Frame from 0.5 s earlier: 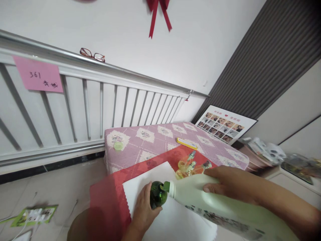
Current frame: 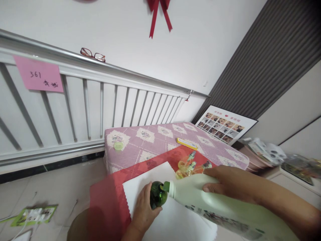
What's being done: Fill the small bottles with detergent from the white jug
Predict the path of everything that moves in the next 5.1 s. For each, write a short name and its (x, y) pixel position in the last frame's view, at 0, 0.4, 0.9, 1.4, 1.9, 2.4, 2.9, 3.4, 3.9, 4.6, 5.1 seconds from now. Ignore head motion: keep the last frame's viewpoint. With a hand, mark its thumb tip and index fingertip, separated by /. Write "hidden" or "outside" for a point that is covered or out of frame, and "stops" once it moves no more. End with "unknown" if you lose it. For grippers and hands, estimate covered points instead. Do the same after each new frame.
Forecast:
white detergent jug: (223, 208) (223, 208) (222, 208) (222, 207) (222, 208) (223, 207) (223, 208) (223, 209) (188, 178) (165, 158) (165, 163)
right hand: (203, 184)/(203, 183) (204, 185)/(206, 185) (204, 184)/(204, 182) (204, 185)/(204, 182) (204, 184)/(204, 182) (204, 185)/(204, 183) (204, 185)/(205, 184) (206, 188)/(207, 188) unknown

